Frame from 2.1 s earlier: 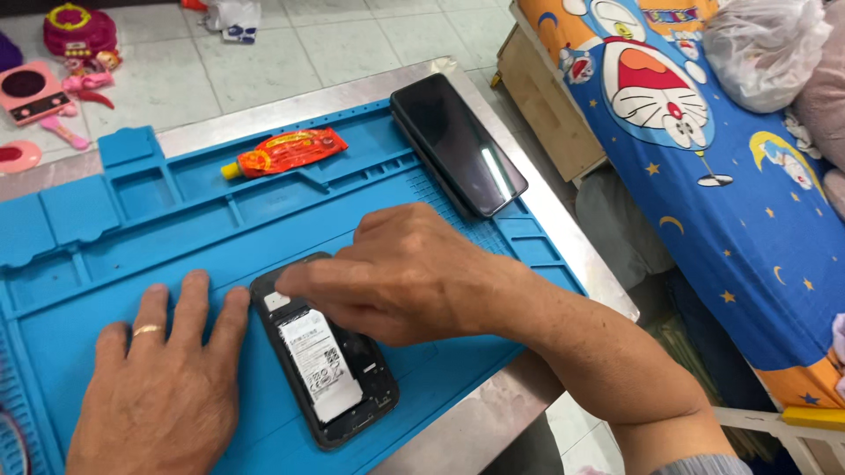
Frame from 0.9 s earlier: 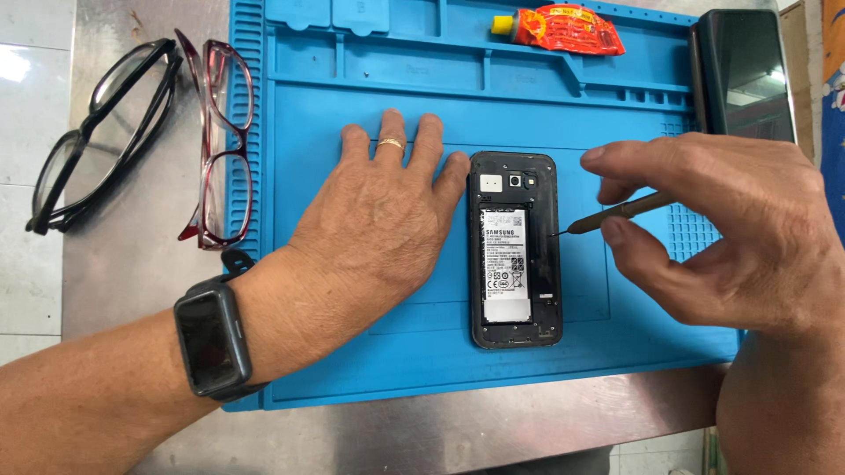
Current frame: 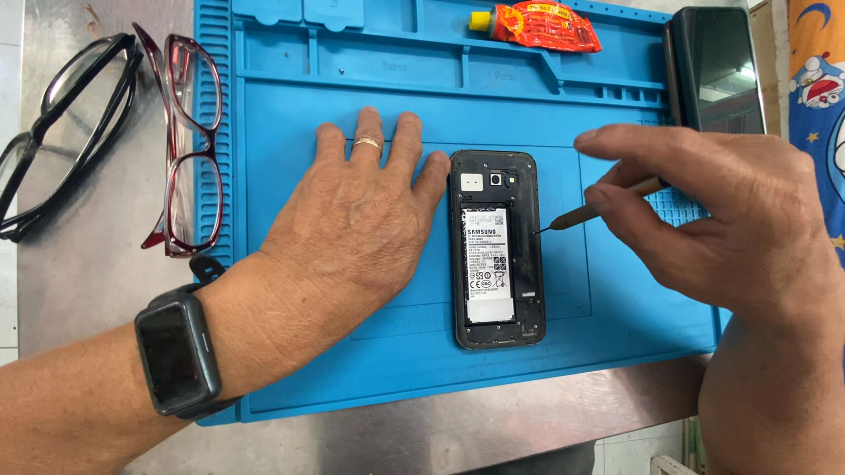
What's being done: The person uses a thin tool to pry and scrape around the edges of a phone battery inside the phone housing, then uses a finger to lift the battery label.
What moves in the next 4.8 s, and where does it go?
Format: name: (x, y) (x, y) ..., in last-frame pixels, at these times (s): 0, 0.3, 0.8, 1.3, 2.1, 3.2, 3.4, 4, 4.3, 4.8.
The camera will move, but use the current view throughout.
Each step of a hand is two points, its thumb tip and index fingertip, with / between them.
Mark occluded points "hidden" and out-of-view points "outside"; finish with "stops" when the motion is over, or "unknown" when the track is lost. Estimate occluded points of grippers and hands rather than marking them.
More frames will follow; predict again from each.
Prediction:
thin precision screwdriver: (607, 205) (603, 182) (595, 183) (586, 183) (596, 172) (615, 172) (631, 151) (613, 149) (609, 158) (600, 125)
right hand: (597, 179)/(592, 144) (602, 144)/(610, 126) (581, 150)/(593, 132) (562, 175)/(572, 119) (581, 170)/(601, 91) (601, 134)/(637, 90) (624, 106)/(656, 72) (607, 111)/(625, 83) (602, 125)/(607, 109) (597, 124)/(587, 38)

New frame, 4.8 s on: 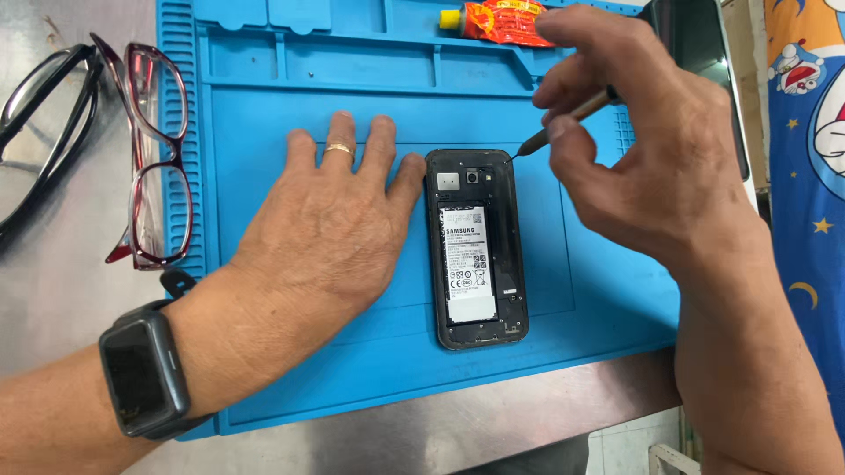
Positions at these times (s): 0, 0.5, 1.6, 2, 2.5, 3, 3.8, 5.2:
thin precision screwdriver: (570, 119) (582, 126) (578, 133) (575, 136) (580, 120) (582, 127) (582, 113) (557, 124)
left hand: (389, 205)/(404, 152) (392, 205)/(407, 152) (389, 200)/(401, 157) (389, 199)/(402, 158) (390, 202)/(408, 151) (387, 199)/(404, 151) (393, 187)/(412, 137) (412, 218)/(393, 152)
right hand: (569, 118)/(552, 31) (587, 121)/(576, 42) (575, 123)/(571, 45) (597, 161)/(544, 67) (573, 122)/(576, 35) (568, 101)/(579, 55) (563, 100)/(577, 13) (546, 104)/(506, 32)

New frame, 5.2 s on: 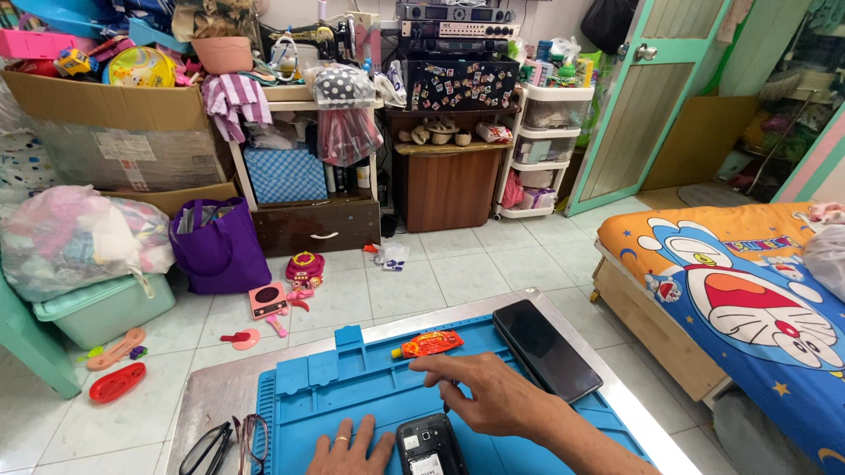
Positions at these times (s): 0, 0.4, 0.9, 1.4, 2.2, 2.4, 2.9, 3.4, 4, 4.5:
left hand: outside/(392, 437) outside/(388, 436) outside/(387, 437) outside/(386, 434) outside/(378, 422) outside/(390, 437) stops

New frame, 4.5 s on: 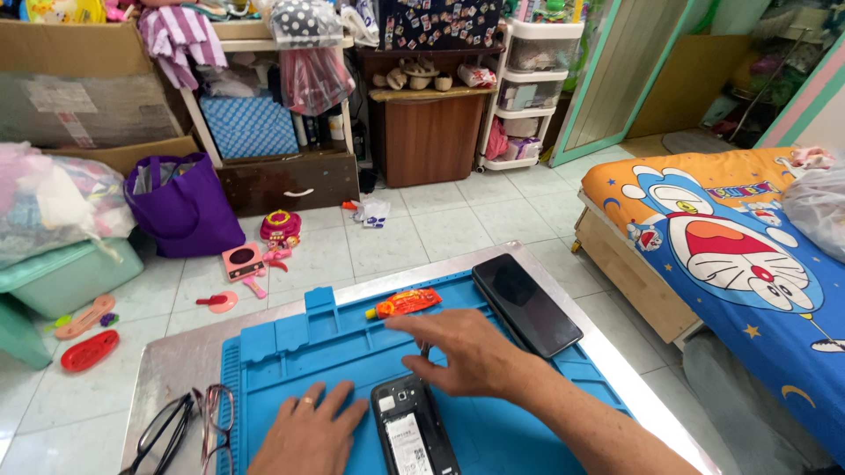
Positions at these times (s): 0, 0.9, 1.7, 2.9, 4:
thin precision screwdriver: (424, 354) (430, 353) (410, 363) (403, 368) (389, 364)
left hand: (361, 443)/(365, 406) (342, 414)/(357, 409) (342, 409)/(355, 409) (340, 414)/(353, 413) (347, 411)/(359, 400)
right hand: (405, 361)/(387, 322) (421, 343)/(410, 307) (416, 342)/(391, 322) (401, 352)/(379, 336) (374, 357)/(344, 323)

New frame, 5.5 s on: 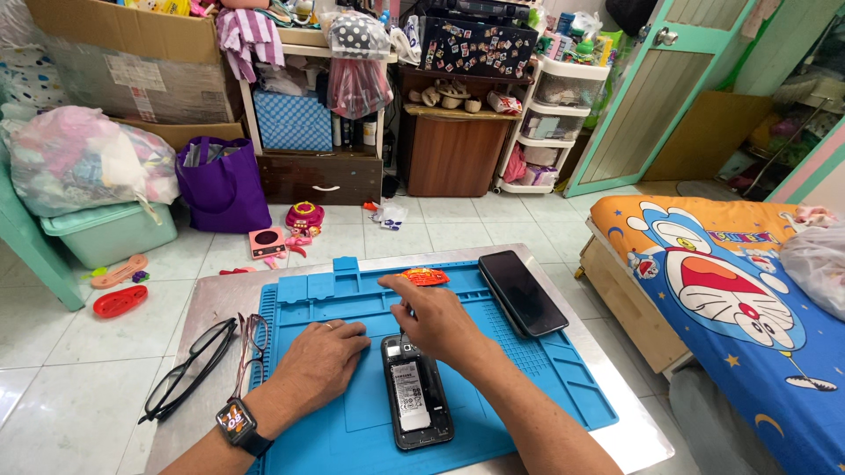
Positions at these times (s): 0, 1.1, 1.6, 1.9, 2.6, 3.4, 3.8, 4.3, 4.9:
left hand: (359, 352)/(368, 348) (356, 352)/(374, 339) (349, 349)/(364, 347) (351, 353)/(363, 349) (356, 360)/(361, 353) (360, 345)/(355, 352) (357, 358)/(349, 359) (359, 340)/(349, 350) (358, 337)/(352, 345)
right hand: (395, 308)/(382, 283) (398, 309)/(380, 293) (396, 312)/(375, 283) (391, 312)/(377, 281) (387, 328)/(366, 306) (390, 307)/(379, 280) (396, 323)/(385, 295) (406, 304)/(385, 283) (396, 303)/(387, 274)

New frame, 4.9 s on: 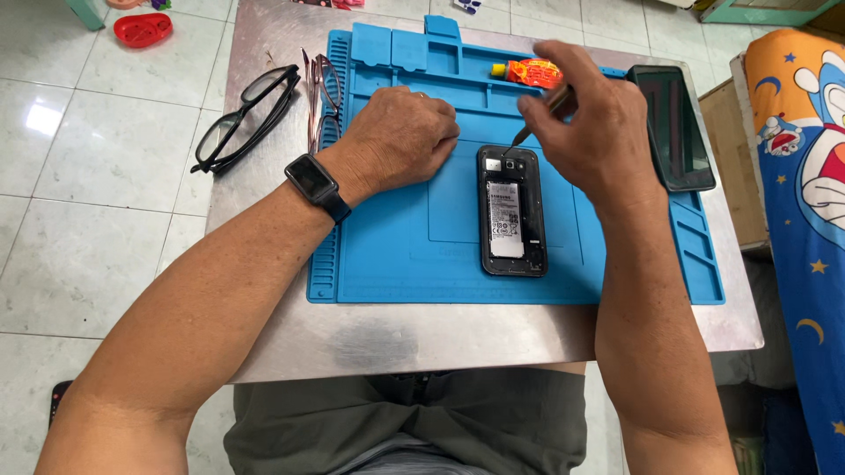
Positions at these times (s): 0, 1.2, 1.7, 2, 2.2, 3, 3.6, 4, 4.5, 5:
thin precision screwdriver: (536, 120) (518, 140) (517, 139) (516, 138) (518, 133) (521, 135) (521, 134) (521, 135) (526, 143) (515, 142)
black-framed glasses: (246, 120) (246, 120) (246, 120) (246, 120) (246, 120) (246, 120) (246, 120) (268, 128) (315, 155) (315, 155)
left hand: (452, 135)/(441, 144) (454, 131)/(432, 144) (453, 133)/(436, 144) (452, 134)/(440, 143) (454, 136)/(435, 141) (453, 137)/(438, 137) (403, 79)/(406, 77) (264, 75)/(243, 79) (321, 46)/(304, 26) (529, 167)/(540, 108)
right hand: (530, 99)/(535, 48) (520, 107)/(507, 97) (518, 124)/(499, 91) (507, 115)/(494, 91) (520, 133)/(487, 87) (516, 116)/(504, 76) (524, 118)/(506, 67) (523, 115)/(505, 63) (515, 115)/(513, 82) (510, 110)/(503, 73)

